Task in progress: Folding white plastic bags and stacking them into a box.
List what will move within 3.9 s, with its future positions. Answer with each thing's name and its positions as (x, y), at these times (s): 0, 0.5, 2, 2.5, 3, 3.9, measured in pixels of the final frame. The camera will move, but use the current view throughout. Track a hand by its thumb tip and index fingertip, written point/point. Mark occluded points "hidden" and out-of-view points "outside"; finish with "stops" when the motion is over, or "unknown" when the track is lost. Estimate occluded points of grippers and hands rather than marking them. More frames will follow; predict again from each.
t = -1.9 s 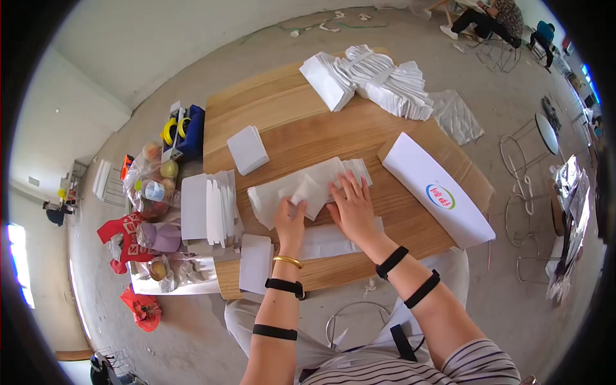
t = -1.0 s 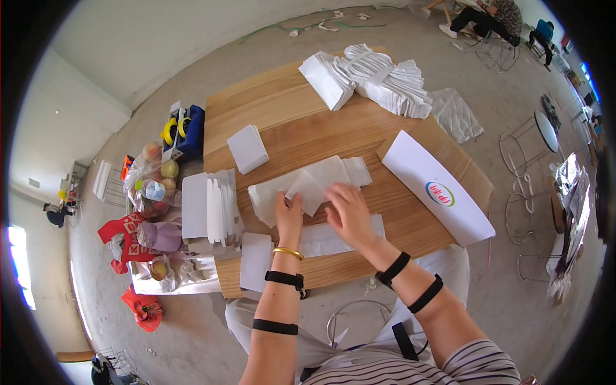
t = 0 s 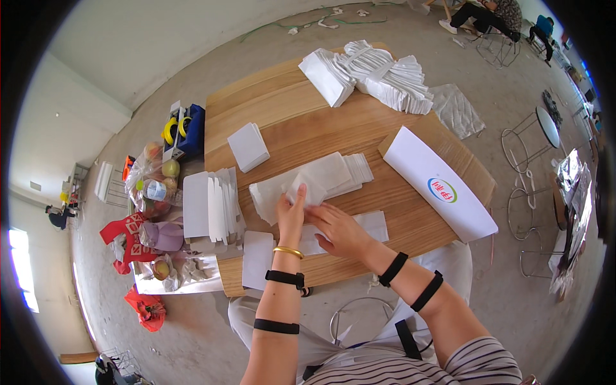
right hand: (321, 233)/(311, 208) (330, 200)/(336, 174) (325, 219)/(314, 200) (327, 202)/(334, 177) (330, 201)/(337, 178) (325, 207)/(328, 181)

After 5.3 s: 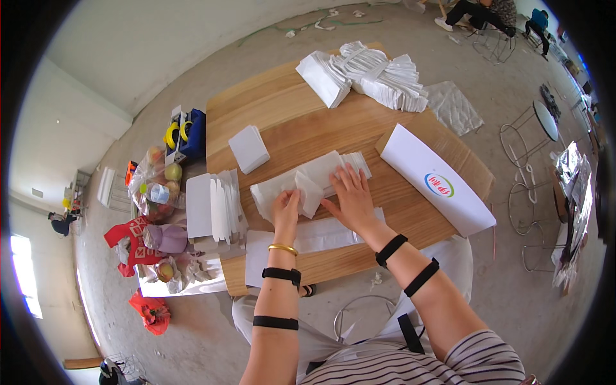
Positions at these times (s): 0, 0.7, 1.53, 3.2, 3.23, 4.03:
left hand: (298, 189)/(300, 193) (297, 190)/(299, 193) (299, 190)/(298, 193) (287, 199)/(285, 193) (288, 200)/(288, 193) (300, 190)/(298, 199)
right hand: (327, 195)/(334, 173) (332, 199)/(331, 175) (318, 222)/(311, 199) (321, 201)/(327, 174) (322, 202)/(327, 174) (326, 200)/(331, 174)

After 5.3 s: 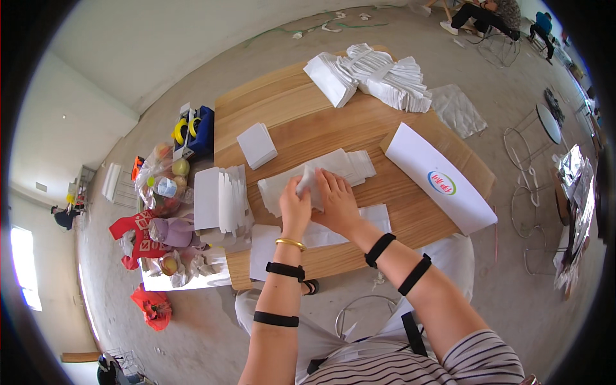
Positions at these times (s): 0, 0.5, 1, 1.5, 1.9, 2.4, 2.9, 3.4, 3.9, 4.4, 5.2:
bunch of white plastic bags: (306, 182) (300, 186) (335, 235) (350, 257) (346, 227) (346, 224) (348, 225) (344, 231) (346, 228) (344, 225) (359, 223)
left hand: (306, 187)/(300, 179) (318, 219)/(310, 203) (299, 225)/(303, 215) (316, 252)/(311, 246) (308, 229)/(302, 228) (310, 241)/(290, 230) (318, 253)/(312, 246) (376, 224)/(370, 214) (376, 219)/(369, 216) (365, 214)/(361, 215) (325, 210)/(324, 215)
right hand: (311, 203)/(317, 172) (330, 175)/(330, 168) (376, 219)/(375, 207) (386, 240)/(387, 229) (382, 210)/(382, 206) (387, 198)/(391, 195) (390, 196)/(393, 195) (385, 205)/(390, 204) (375, 201)/(377, 210) (379, 213)/(377, 210) (385, 219)/(387, 220)

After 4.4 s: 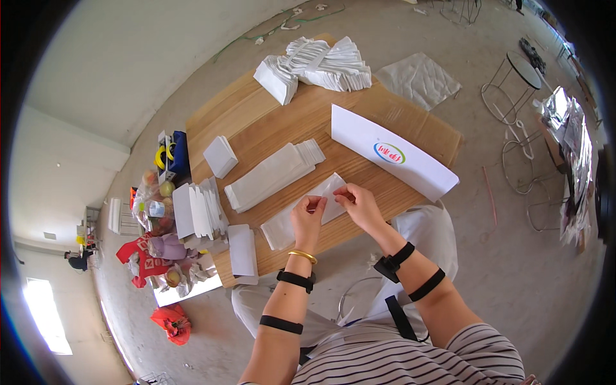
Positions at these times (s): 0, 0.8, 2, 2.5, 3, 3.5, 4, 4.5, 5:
bunch of white plastic bags: (300, 213) (313, 208) (305, 213) (298, 193) (292, 183) stops
white plastic bag: hidden hidden hidden hidden hidden (321, 215) (326, 213) (308, 223) (308, 223)
white plastic bag: hidden (306, 201) (303, 214) (296, 194) (290, 184) (239, 243) (227, 255) (320, 227) (347, 225)
left hand: (325, 199)/(322, 201) (287, 202)/(287, 207) (283, 239)/(282, 242) (273, 212)/(272, 219) (264, 200)/(264, 204) (210, 254)/(211, 259) (205, 261)/(209, 267) (355, 232)/(347, 221) (317, 246)/(295, 225)
right hand: (337, 195)/(336, 193) (346, 201)/(350, 201) (348, 198)/(356, 196) (339, 182)/(347, 179) (332, 170)/(340, 166) (355, 195)/(360, 193) (360, 200)/(365, 197) (345, 206)/(350, 201) (365, 200)/(369, 196)

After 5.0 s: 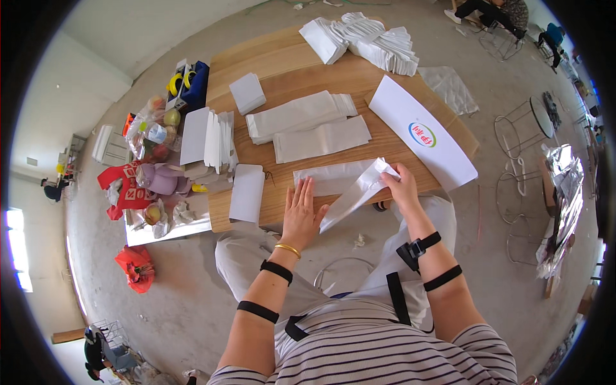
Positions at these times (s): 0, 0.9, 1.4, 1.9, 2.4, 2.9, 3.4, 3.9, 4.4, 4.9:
white plastic bag: (332, 178) hidden hidden (317, 186) (316, 187) (314, 188) (311, 188) (311, 188) (308, 188) (313, 188)
white plastic bag: (358, 194) (351, 179) (349, 179) (352, 178) (358, 176) (357, 175) (365, 173) stops
left hand: (327, 207)/(309, 180) (318, 190)/(316, 189) (320, 207)/(304, 181) (318, 221)/(308, 191) unknown
right hand: (383, 174)/(386, 172) (398, 164)/(399, 164) (394, 169)/(400, 170) (394, 167)/(399, 168) (398, 163)/(403, 165) (400, 162)/(405, 162) (339, 199)/(343, 167) (332, 198)/(337, 166) (316, 206)/(319, 174) (314, 209)/(316, 178)

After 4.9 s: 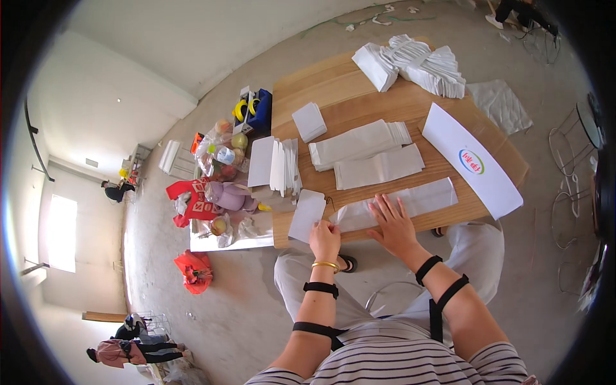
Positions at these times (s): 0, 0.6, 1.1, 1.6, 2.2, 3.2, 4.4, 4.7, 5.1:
white plastic bag: (371, 213) (362, 213) (384, 207) (388, 207) (388, 207) (384, 203) stops
white plastic bag: hidden hidden hidden hidden hidden (379, 169) (362, 221) (357, 224) (355, 226)
left hand: (336, 227)/(330, 228) (329, 219)/(317, 217) (377, 212)/(371, 201) (405, 211)/(399, 196) (393, 232)/(383, 201) (348, 180)/(341, 182) (323, 231)/(314, 223) (372, 234)/(362, 223) (388, 226)/(376, 218)
right hand: (369, 233)/(373, 204) (367, 233)/(371, 204) (402, 202)/(411, 185) (421, 202)/(428, 193) (394, 219)/(395, 195) (400, 213)/(402, 200) (397, 199)/(397, 200) (389, 206)/(391, 207) (385, 202)/(388, 208)

